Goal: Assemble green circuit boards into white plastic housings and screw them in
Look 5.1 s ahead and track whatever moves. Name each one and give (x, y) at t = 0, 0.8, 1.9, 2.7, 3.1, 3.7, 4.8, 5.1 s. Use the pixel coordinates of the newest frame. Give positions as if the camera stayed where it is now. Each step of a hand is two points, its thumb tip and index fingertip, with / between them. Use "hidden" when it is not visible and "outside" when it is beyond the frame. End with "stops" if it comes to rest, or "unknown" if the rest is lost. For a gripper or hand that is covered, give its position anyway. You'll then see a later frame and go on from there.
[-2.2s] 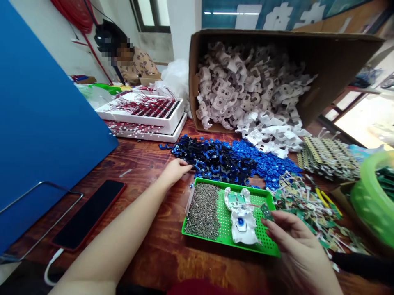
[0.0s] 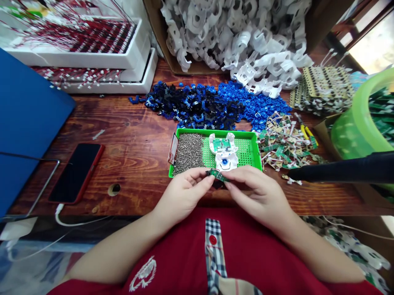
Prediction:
white plastic housing with fitted board: (224, 153) (224, 153) (224, 153) (224, 153) (224, 153) (220, 154) (209, 164) (214, 167)
small green circuit board: (217, 175) (216, 171) (212, 167) (213, 171) (239, 154) (234, 139) (226, 164) (218, 177)
black plastic bracket: (217, 181) (215, 178) (213, 175) (215, 178) (235, 155) (234, 139) (225, 167) (219, 183)
left hand: (217, 179)/(220, 175) (214, 173)/(215, 173) (210, 171)/(210, 168) (216, 175)/(216, 170) (215, 183)/(217, 178) (224, 165)/(226, 157) (221, 185)/(213, 150) (220, 195)/(217, 155)
right hand: (232, 188)/(221, 177) (219, 191)/(220, 167) (218, 188)/(216, 164) (216, 188)/(218, 170) (237, 166)/(238, 149) (232, 148)/(237, 140) (231, 179)/(230, 160) (228, 194)/(221, 173)

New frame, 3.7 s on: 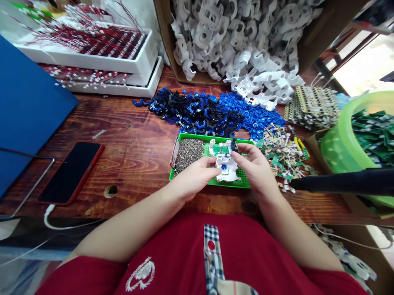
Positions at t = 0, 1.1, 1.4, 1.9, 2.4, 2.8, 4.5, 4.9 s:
white plastic housing with fitted board: (223, 160) (214, 169) (218, 171) (213, 170) (214, 169) (218, 172) (197, 178) (202, 175)
small green circuit board: (235, 146) (229, 169) (220, 182) (212, 180) (214, 181) (217, 185) (197, 187) (204, 182)
black plastic bracket: (235, 146) (228, 172) (221, 188) (214, 185) (215, 185) (218, 188) (198, 190) (205, 185)
black electric screwdriver: (348, 182) (348, 182) (348, 182) (348, 182) (348, 182) (348, 182) (348, 182) (343, 193)
left hand: (226, 170)/(228, 163) (224, 189)/(216, 155) (223, 199)/(220, 160) (218, 185)/(218, 159) (216, 185)/(215, 160) (218, 191)/(218, 164) (207, 191)/(205, 176) (216, 187)/(212, 174)
right hand: (233, 154)/(237, 147) (232, 184)/(233, 165) (229, 198)/(224, 178) (227, 198)/(217, 178) (239, 185)/(235, 174) (228, 190)/(223, 180) unknown

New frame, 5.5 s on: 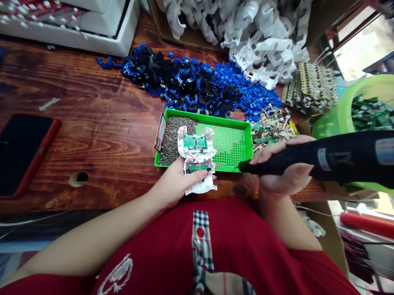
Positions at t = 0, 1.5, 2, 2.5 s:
black electric screwdriver: (332, 160) hidden hidden (297, 181)
left hand: (212, 170)/(208, 158) (209, 172)/(205, 154) stops

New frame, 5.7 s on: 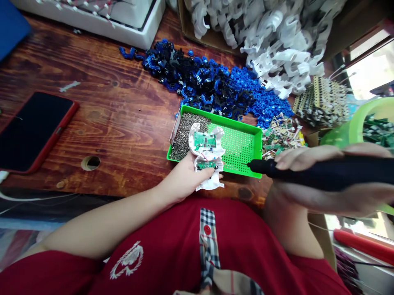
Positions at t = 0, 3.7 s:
right hand: (391, 184)/(347, 158) outside/(343, 154)

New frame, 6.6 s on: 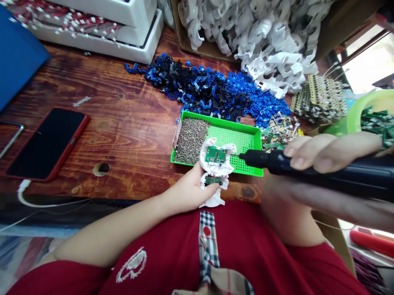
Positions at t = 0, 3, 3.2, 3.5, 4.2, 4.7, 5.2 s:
white plastic housing with fitted board: (216, 170) (204, 160) (204, 158) (201, 158) (202, 159) (202, 160) (214, 167)
small green circuit board: (214, 180) (203, 169) (204, 167) (202, 167) (202, 168) (203, 168) (214, 178)
black plastic bracket: (214, 183) hidden (206, 170) (203, 169) (203, 170) (204, 171) (214, 181)
black electric screwdriver: hidden hidden hidden (311, 164) (309, 164) (310, 164) (320, 227)
left hand: (222, 186)/(221, 163) (211, 173)/(208, 148) (212, 172)/(209, 152) (210, 170)/(204, 152) (212, 172)/(206, 155) (212, 176)/(205, 155) (221, 189)/(217, 156)

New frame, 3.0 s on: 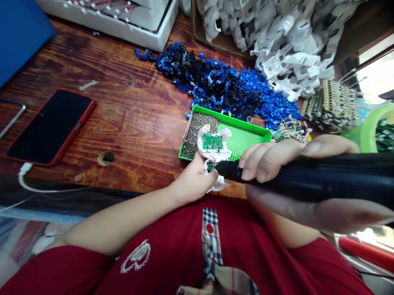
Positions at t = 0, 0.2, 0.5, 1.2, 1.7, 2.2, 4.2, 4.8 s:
white plastic housing with fitted board: (214, 157) (214, 156) (211, 155) (212, 156) (212, 157) (224, 165) (234, 179) (230, 182)
small green circuit board: (212, 166) (214, 165) (211, 164) (211, 165) (212, 166) (223, 176) (232, 191) (225, 197)
black plastic bracket: hidden (215, 167) (212, 167) (213, 167) (213, 168) (224, 180) (232, 195) hidden
black electric screwdriver: hidden hidden (346, 172) (342, 173) (343, 173) (373, 245) outside outside
left hand: (220, 172)/(219, 146) (222, 170)/(218, 149) (220, 168)/(214, 149) (222, 170)/(216, 152) (222, 174)/(215, 152) (231, 188)/(227, 155) (243, 201)/(236, 167) (228, 202)/(235, 173)

